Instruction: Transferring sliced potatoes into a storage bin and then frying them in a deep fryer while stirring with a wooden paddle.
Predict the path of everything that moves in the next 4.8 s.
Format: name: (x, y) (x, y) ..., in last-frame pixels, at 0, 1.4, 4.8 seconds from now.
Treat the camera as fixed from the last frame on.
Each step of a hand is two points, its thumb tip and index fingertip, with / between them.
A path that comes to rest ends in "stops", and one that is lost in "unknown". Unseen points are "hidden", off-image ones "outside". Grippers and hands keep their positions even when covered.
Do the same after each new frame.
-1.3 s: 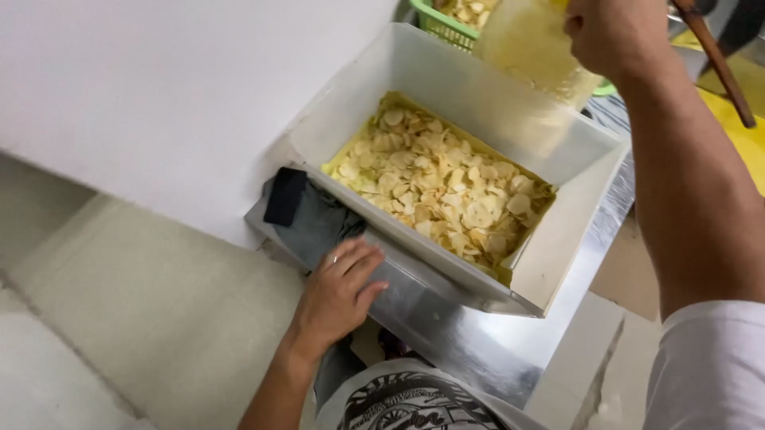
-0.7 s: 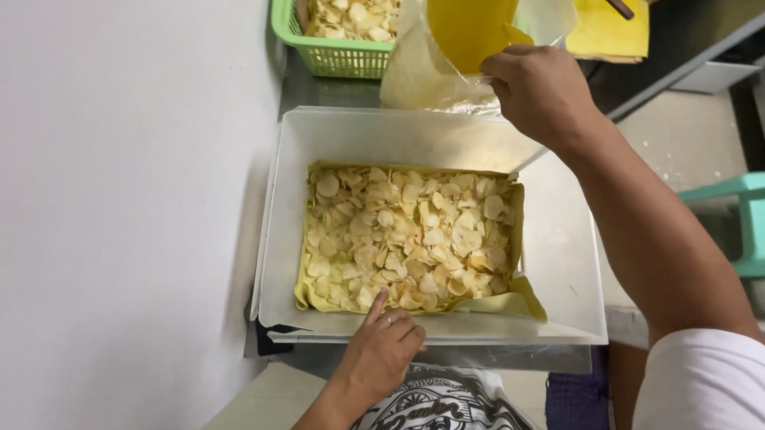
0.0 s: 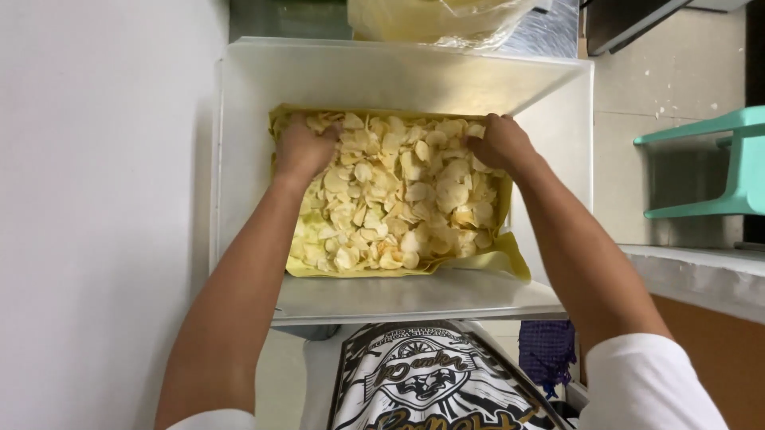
bunch of potato chips: (394, 193) (386, 173) (406, 222)
left hand: (340, 128)/(312, 115) (384, 124)/(346, 122) unknown
right hand: (466, 141)/(484, 128) (401, 123)/(412, 113) (475, 102)/(468, 103)

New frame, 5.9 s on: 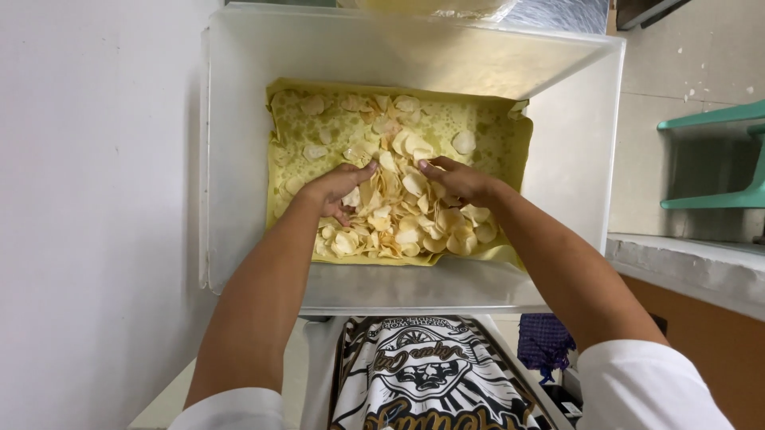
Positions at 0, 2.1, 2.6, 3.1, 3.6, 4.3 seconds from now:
bunch of potato chips: (398, 197) (399, 195) (399, 195) (389, 213) (392, 213) (398, 209)
left hand: (376, 160)/(357, 171) outside (329, 104)/(307, 100) (382, 165)/(373, 158) (359, 179)/(332, 188) (383, 171)/(359, 181)

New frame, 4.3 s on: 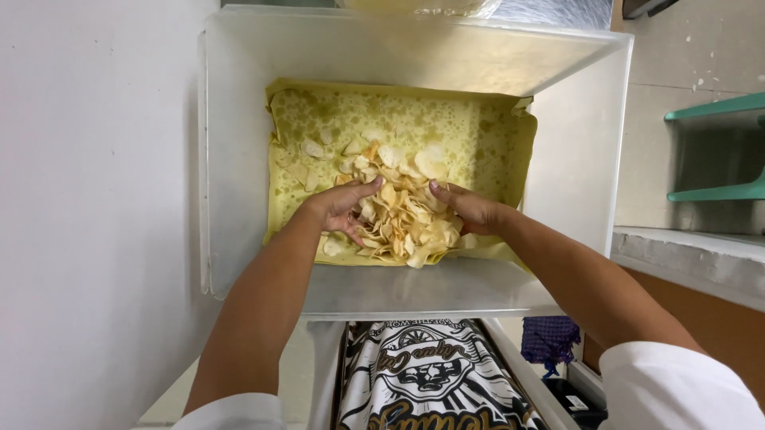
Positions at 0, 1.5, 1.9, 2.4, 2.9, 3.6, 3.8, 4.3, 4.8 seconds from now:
bunch of potato chips: (400, 213) (379, 199) (379, 199) (379, 199) (369, 220) (385, 215) (386, 214) (415, 44) (394, 126)
left hand: (385, 176)/(360, 185) outside outside (321, 91)/(300, 77) (362, 188)/(357, 186) (377, 171)/(370, 189) (383, 167)/(373, 178) outside unknown
right hand: (429, 180)/(434, 188) outside outside (441, 124)/(442, 108) (375, 204)/(369, 188) (402, 175)/(414, 187) (392, 167)/(400, 173) (446, 37)/(440, 1) unknown

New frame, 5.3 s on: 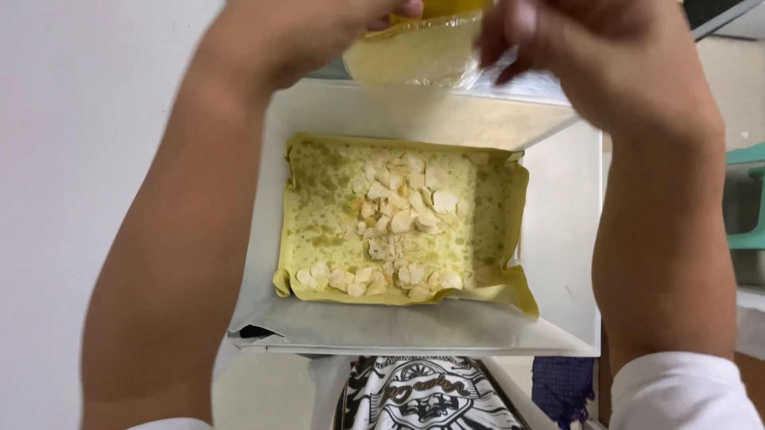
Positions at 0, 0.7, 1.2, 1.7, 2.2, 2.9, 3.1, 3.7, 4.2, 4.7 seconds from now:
bunch of potato chips: (397, 221) (398, 244) (384, 255) (384, 258) (393, 241) (390, 229) (390, 229) (390, 229) (375, 216) (378, 242)
right hand: (506, 27)/(492, 47) (392, 204)/(399, 182) (451, 209)/(459, 195) (428, 242)/(444, 247) (386, 232)/(403, 219) (468, 63)/(485, 27) (486, 37)/(488, 16) (444, 177)/(444, 165) (393, 172)/(393, 159) (399, 226)/(393, 213)

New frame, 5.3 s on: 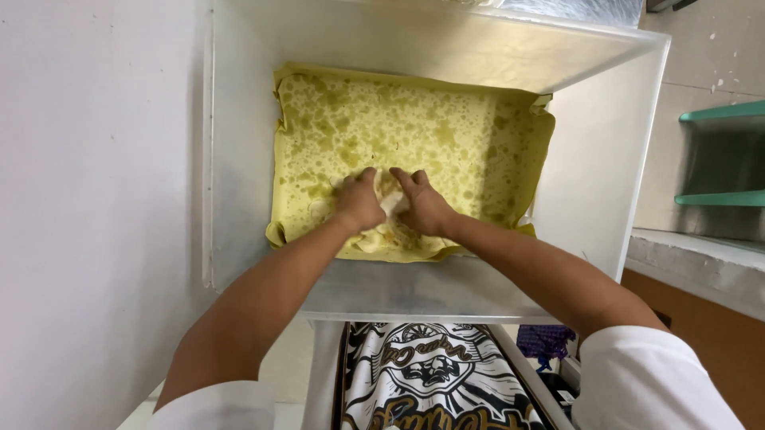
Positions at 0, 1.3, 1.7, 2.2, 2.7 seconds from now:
bunch of potato chips: (390, 215) (375, 227) (375, 227) (395, 223) (384, 224)
left hand: (383, 218)/(373, 173) (271, 5)/outside (327, 171)/(324, 174) (332, 211)/(326, 216) (378, 239)/(364, 225)
right hand: (398, 219)/(390, 172) outside (371, 174)/(366, 137) (421, 212)/(401, 204) (418, 249)/(392, 236)

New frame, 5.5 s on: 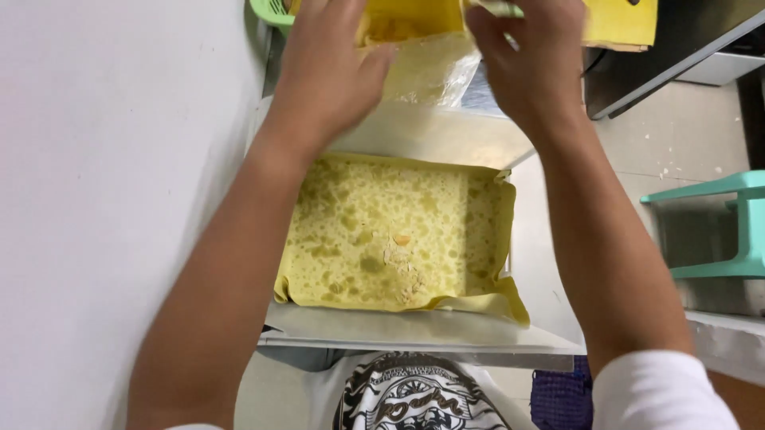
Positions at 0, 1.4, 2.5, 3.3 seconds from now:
translucent plastic storage bin: (412, 232) (369, 207) (350, 166) (350, 166)
right hand: (471, 16)/(478, 13) (573, 236)/(581, 228) (605, 388)/(616, 369) (670, 379)/(672, 368)

